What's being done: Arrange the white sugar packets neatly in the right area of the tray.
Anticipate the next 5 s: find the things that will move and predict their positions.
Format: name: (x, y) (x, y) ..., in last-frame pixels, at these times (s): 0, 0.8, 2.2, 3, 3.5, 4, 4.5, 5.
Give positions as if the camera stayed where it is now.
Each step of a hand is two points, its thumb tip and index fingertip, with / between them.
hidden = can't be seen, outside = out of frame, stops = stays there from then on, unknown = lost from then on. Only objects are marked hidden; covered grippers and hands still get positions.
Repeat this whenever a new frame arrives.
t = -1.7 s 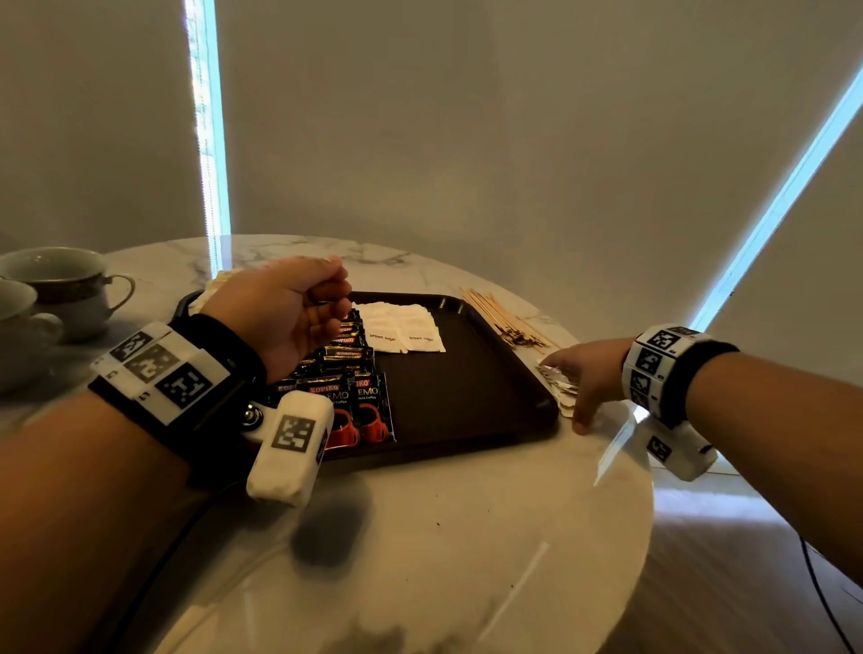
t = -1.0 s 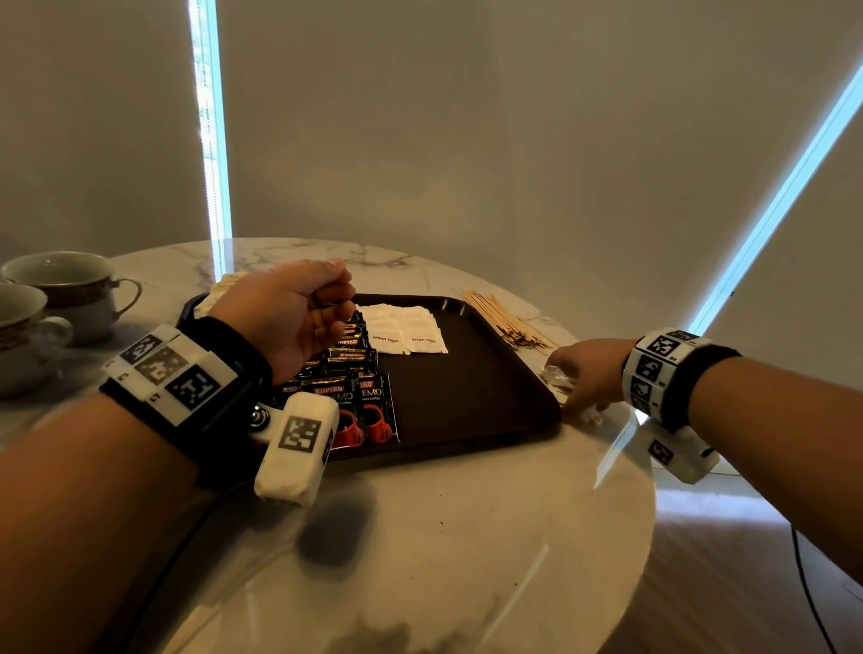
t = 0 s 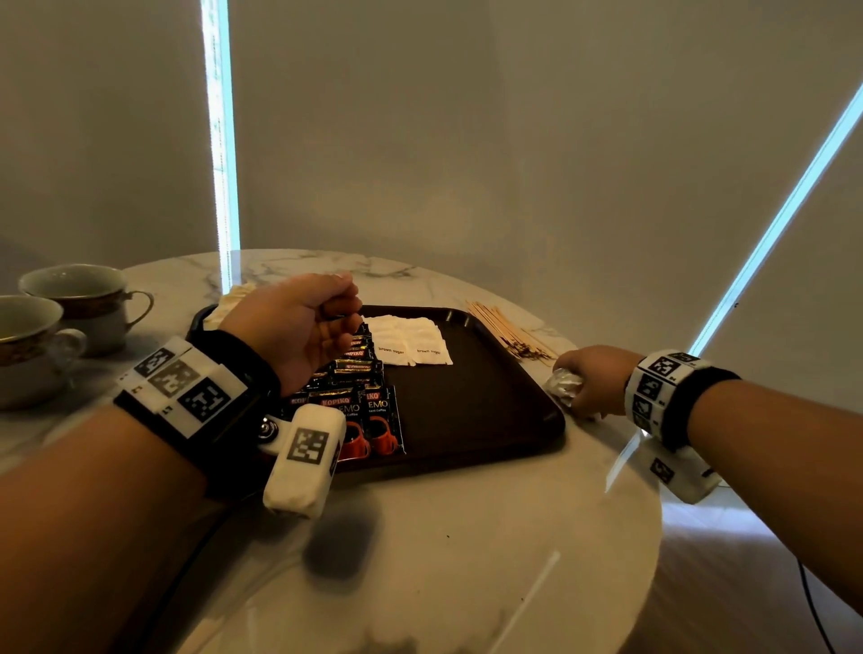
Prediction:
bunch of white sugar packets: (565, 387) (346, 304) (356, 327) (345, 316) (346, 331) (351, 331) (347, 330) (331, 317)
white sugar packet: hidden hidden hidden (425, 279) (399, 305) (400, 306) (393, 295) (422, 330)
left hand: (349, 277)/(355, 291) (342, 254)/(389, 271) (368, 312)/(391, 295) (360, 312)/(356, 282) (387, 292)/(374, 292) (387, 290)/(382, 299) (368, 301)/(359, 294) (348, 283)/(346, 283)
right hand: (573, 409)/(556, 387) (336, 340)/(319, 265) (370, 315)/(376, 307) (414, 288)/(411, 278) (387, 322)/(382, 309) (394, 307)/(386, 297) (390, 310)/(391, 301) (432, 335)/(420, 332)

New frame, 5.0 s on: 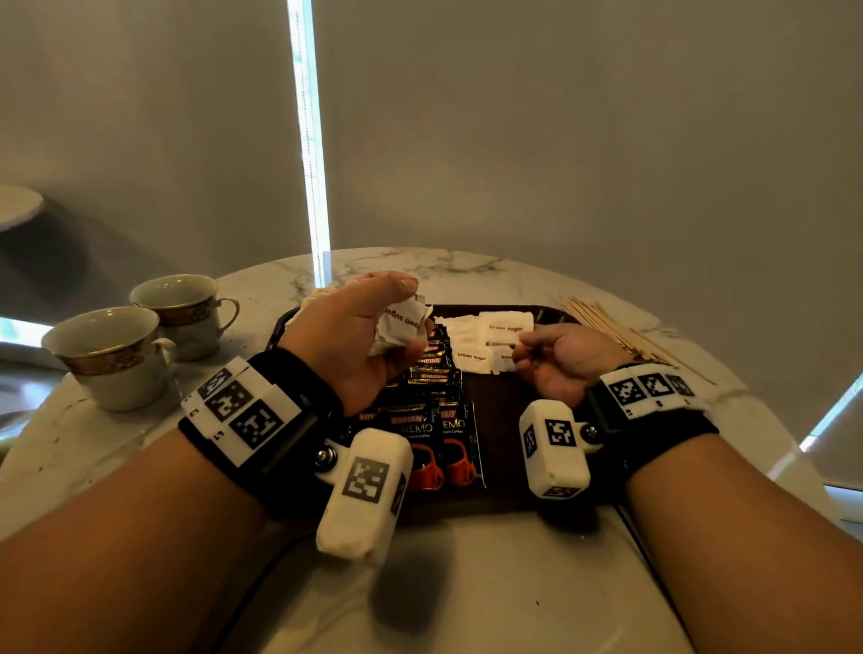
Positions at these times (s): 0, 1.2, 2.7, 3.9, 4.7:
bunch of white sugar packets: (401, 324) (391, 318) (401, 318) (407, 335) (406, 341)
white sugar packet: (506, 334) (489, 363) (478, 370) stops
white sugar packet: hidden hidden hidden (468, 303) (458, 331)
left hand: (418, 284)/(417, 285) (411, 282)/(412, 281) (401, 305)/(421, 276) (435, 294)/(423, 292) (450, 308)/(435, 299)
right hand: (518, 339)/(504, 334) (500, 359)/(496, 344) (514, 315)/(505, 329) (482, 296)/(483, 296) (463, 307)/(464, 305)

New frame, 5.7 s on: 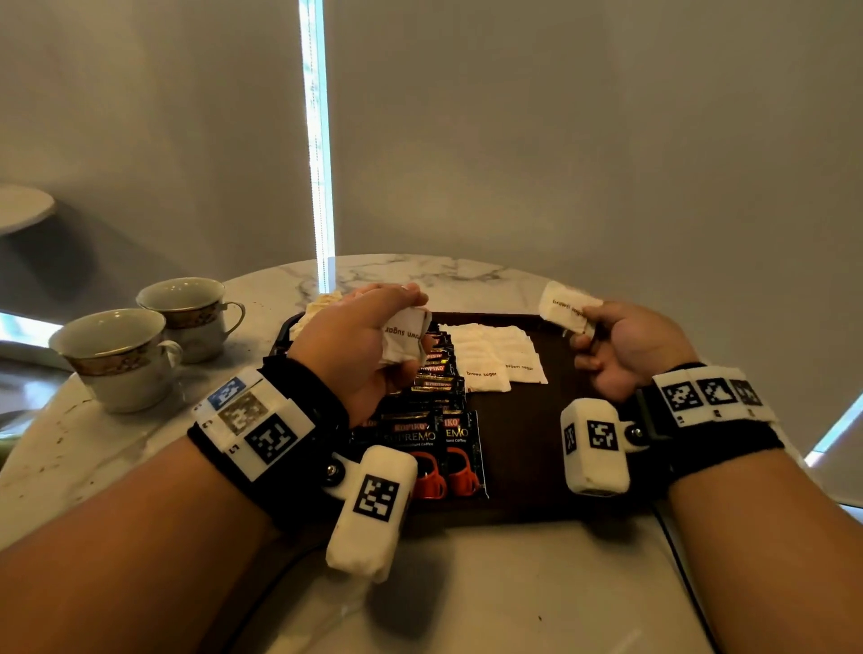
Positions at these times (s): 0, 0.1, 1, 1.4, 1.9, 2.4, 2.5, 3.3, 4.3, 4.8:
bunch of white sugar packets: (403, 336) (403, 336) (403, 334) (401, 332) (418, 330) (422, 348) (424, 350) (422, 363) (409, 352) (405, 339)
white sugar packet: (569, 307) (555, 331) (527, 370) (526, 372) stops
white sugar packet: hidden hidden hidden hidden hidden (461, 313) (461, 314) (489, 356) (464, 335) (514, 343)
left hand: (418, 287)/(424, 299) (418, 287)/(425, 299) (423, 291)/(426, 295) (417, 294)/(428, 295) (415, 322)/(439, 288) (445, 322)/(445, 300) (448, 328)/(448, 304) (471, 329)/(459, 328) (441, 301)/(436, 313) (425, 290)/(434, 300)
right hand: (580, 312)/(575, 306) (570, 339)/(563, 330) (550, 368)/(532, 362) (546, 355)/(540, 362) (548, 310)/(543, 317) (481, 318)/(480, 318) (488, 314)/(485, 315) (478, 314)/(476, 305) (483, 307)/(470, 317) (533, 339)/(520, 331)

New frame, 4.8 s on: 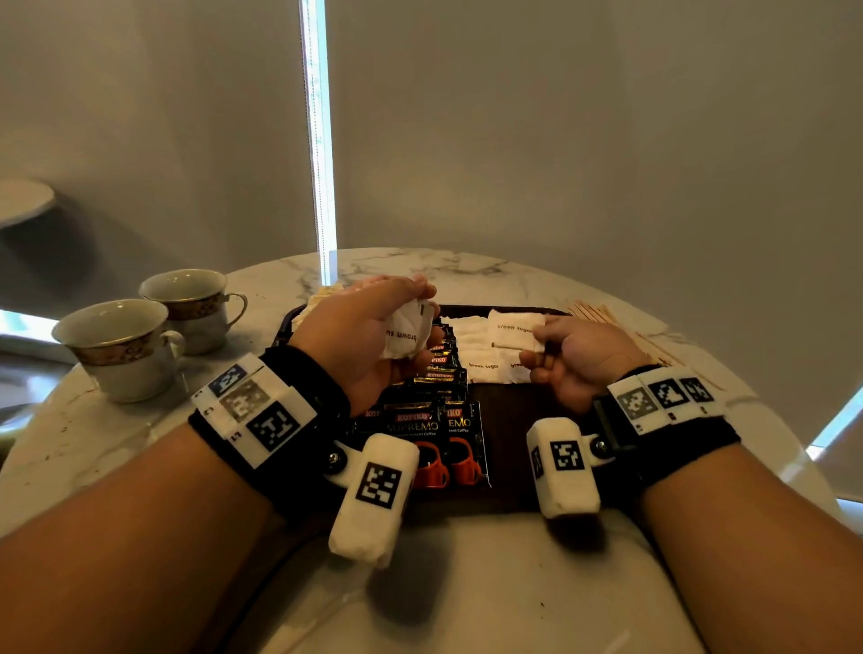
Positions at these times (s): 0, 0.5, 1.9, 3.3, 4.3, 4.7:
white sugar packet: (516, 334) (494, 367) (492, 380) stops
white sugar packet: hidden hidden hidden (483, 323) (462, 336) (457, 331)
left hand: (427, 279)/(436, 290) (429, 280)/(438, 292) (408, 318)/(445, 298) (426, 329)/(439, 302) (449, 300)/(443, 304) (436, 288)/(436, 300)
right hand: (535, 330)/(522, 323) (518, 367)/(512, 353) (531, 329)/(516, 326) (502, 311)/(484, 295) (474, 316)/(471, 307) (480, 308)/(480, 309)

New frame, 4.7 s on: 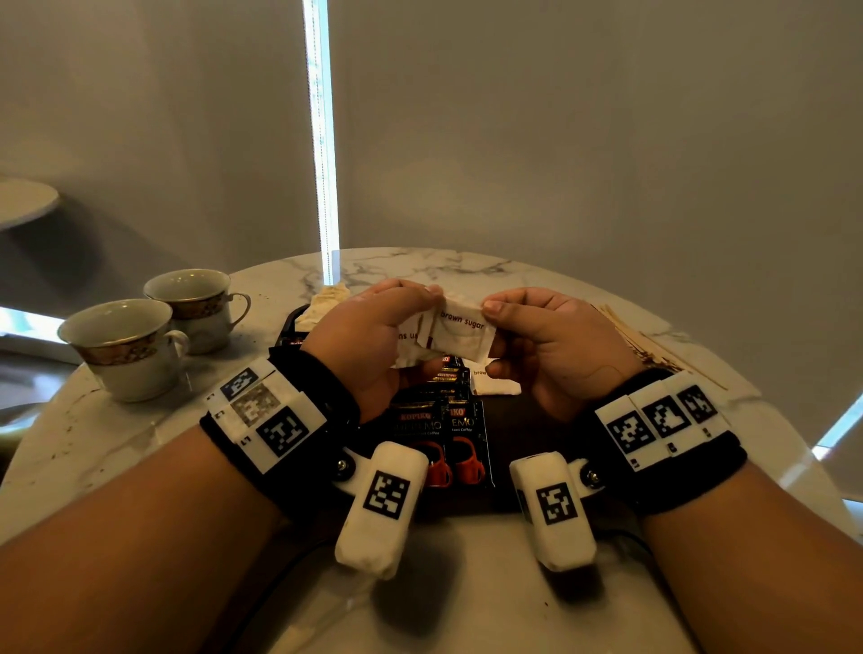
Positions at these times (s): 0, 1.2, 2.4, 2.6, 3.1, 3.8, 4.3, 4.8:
bunch of white sugar packets: (411, 340) (412, 332) (414, 332) (417, 332) (429, 332) (424, 337) (429, 349) (422, 345)
white sugar packet: (460, 330) (544, 367) (545, 375) (538, 379) stops
white sugar packet: hidden hidden hidden hidden (459, 310) (473, 308) (492, 331) (474, 320)
left hand: (439, 288)/(438, 300) (428, 288)/(440, 297) (413, 312)/(447, 297) (413, 322)/(452, 298) (444, 312)/(452, 294) (447, 305)/(434, 296) (466, 311)/(466, 306) (459, 301)/(451, 300)
right hand: (483, 307)/(483, 309) (558, 353)/(541, 351) (554, 349)/(550, 361) (556, 341)/(555, 355) (494, 304)/(488, 313) (480, 315)/(487, 315) (483, 305)/(476, 298) (483, 306)/(480, 312)

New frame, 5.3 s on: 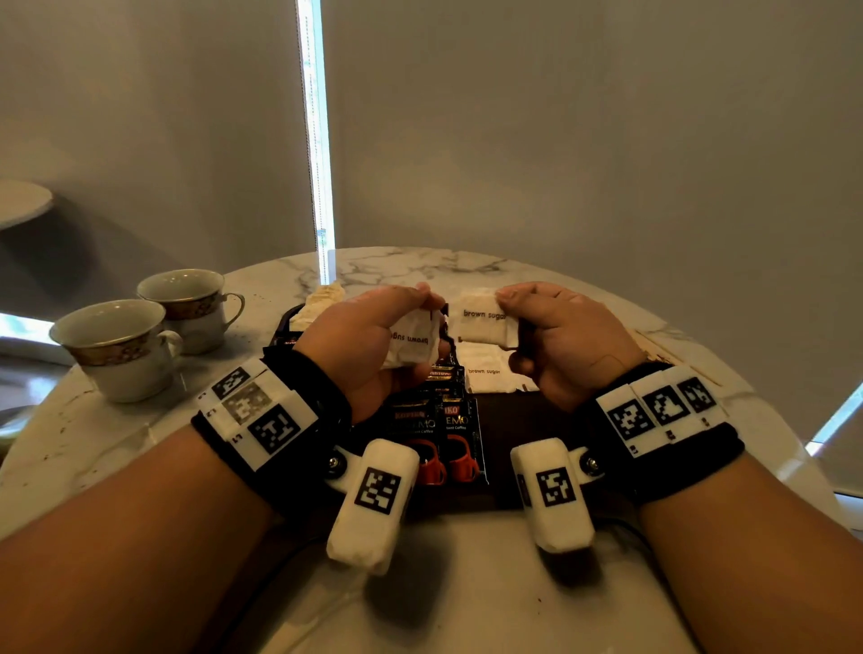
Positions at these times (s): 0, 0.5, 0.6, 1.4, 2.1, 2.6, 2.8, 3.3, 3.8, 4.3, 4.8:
white sugar packet: (483, 318) (501, 369) (500, 372) (493, 385) stops
white sugar packet: hidden hidden hidden hidden hidden (446, 308) (451, 303) (463, 305) (488, 324) (470, 323) (465, 335)
left hand: (429, 284)/(442, 302) (420, 279)/(437, 293) (421, 279)/(437, 294) (427, 287)/(438, 295) (404, 320)/(449, 299) (432, 313)/(445, 289) (434, 312)/(442, 289) (441, 321)/(447, 297) (452, 307)/(457, 304) (446, 318)/(442, 307) (448, 303)/(433, 312)
right hand: (497, 295)/(497, 301) (517, 352)/(507, 364) (514, 357)/(507, 368) (518, 373)/(497, 365) (524, 350)/(512, 346) (479, 311)/(475, 322) (469, 328)/(471, 325) (484, 310)/(487, 311) (486, 300)/(490, 297) (476, 309)/(472, 308) (473, 311)/(472, 310)

